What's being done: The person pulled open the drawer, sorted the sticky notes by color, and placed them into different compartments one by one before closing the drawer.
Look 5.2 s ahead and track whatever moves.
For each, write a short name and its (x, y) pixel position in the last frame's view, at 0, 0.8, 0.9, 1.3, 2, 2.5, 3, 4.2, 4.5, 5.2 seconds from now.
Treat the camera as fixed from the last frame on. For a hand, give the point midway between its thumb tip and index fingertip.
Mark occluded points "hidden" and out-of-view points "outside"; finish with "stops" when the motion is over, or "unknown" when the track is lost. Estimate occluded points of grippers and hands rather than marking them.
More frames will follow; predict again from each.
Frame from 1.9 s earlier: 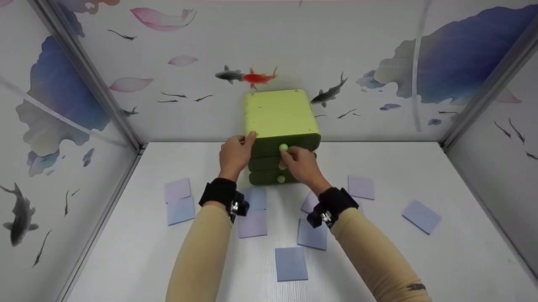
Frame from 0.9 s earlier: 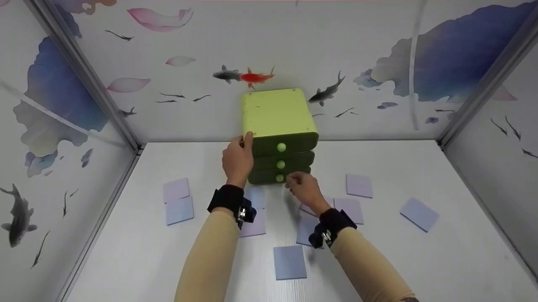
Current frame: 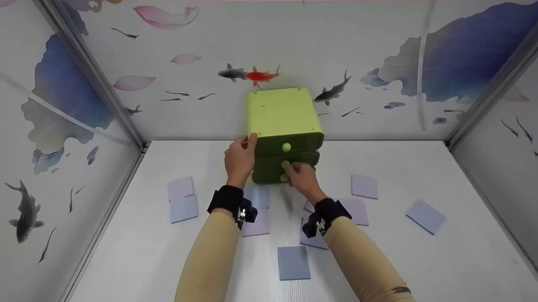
dark green drawer: (284, 162) (285, 166) (286, 166) (288, 172) (289, 179) stops
right hand: (289, 170) (288, 178) (290, 180) (292, 189) (293, 205) (294, 212) (294, 214) (345, 209) (368, 200) (415, 207)

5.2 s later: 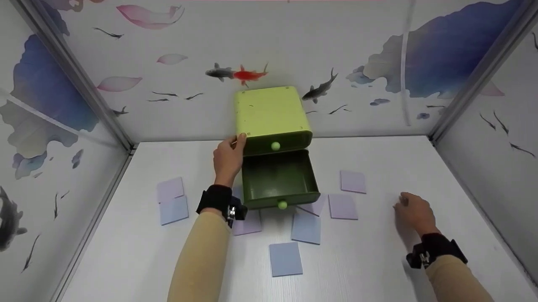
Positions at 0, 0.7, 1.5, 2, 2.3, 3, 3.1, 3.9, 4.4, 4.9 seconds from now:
blue sticky note pad: (410, 208) (408, 207) (407, 210) (405, 211) (401, 211) (392, 208) (391, 206) (366, 184) (338, 167) (307, 163)
right hand: (401, 200) (408, 208) (407, 209) (411, 205) (411, 202) (398, 194) (397, 192) (368, 168) (340, 151) (309, 149)

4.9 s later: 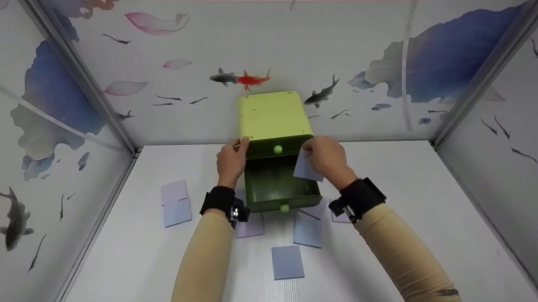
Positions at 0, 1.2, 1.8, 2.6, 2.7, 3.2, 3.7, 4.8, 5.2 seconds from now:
blue sticky note pad: (309, 166) (293, 188) stops
right hand: (311, 153) (290, 180) (293, 182) (295, 184) (295, 185) (300, 178) (314, 177) (329, 213) (316, 223)

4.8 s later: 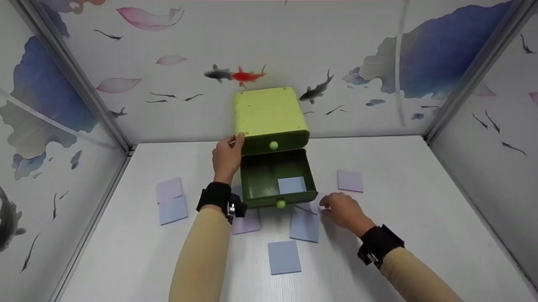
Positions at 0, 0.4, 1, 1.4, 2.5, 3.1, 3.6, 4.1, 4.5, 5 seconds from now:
blue sticky note pad: (304, 226) (304, 226) (302, 227) (304, 231) (309, 235) (312, 235) (315, 231) (318, 219) (315, 202) (302, 180)
right hand: (325, 208) (312, 218) (304, 226) (305, 229) (310, 222) (311, 218) (315, 216) (315, 203) (313, 186) (299, 165)

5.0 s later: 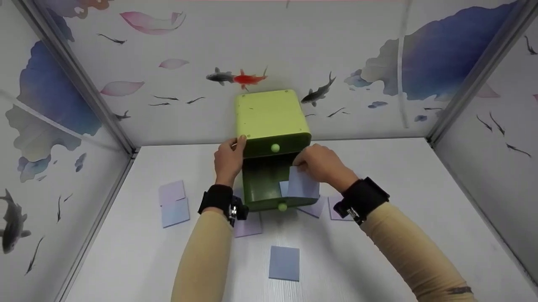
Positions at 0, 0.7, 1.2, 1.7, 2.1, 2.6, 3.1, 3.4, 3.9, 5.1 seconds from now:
blue sticky note pad: (303, 183) (293, 180) (294, 185) stops
right hand: (301, 168) (291, 164) (290, 173) (296, 181) (298, 182) (295, 181) (299, 179) (301, 179) (296, 184) (290, 240)

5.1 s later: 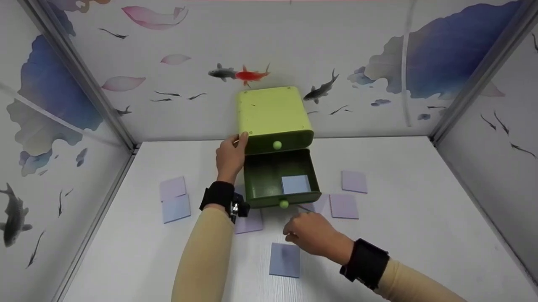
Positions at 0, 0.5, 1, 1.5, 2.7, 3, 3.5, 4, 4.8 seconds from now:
blue sticky note pad: (285, 260) (285, 260) (282, 260) (283, 262) (284, 265) (284, 264) (289, 261) (294, 260) (294, 250)
right hand: (290, 237) (289, 253) (285, 258) (286, 258) (286, 267) (286, 262) (291, 252) (291, 246) (288, 237)

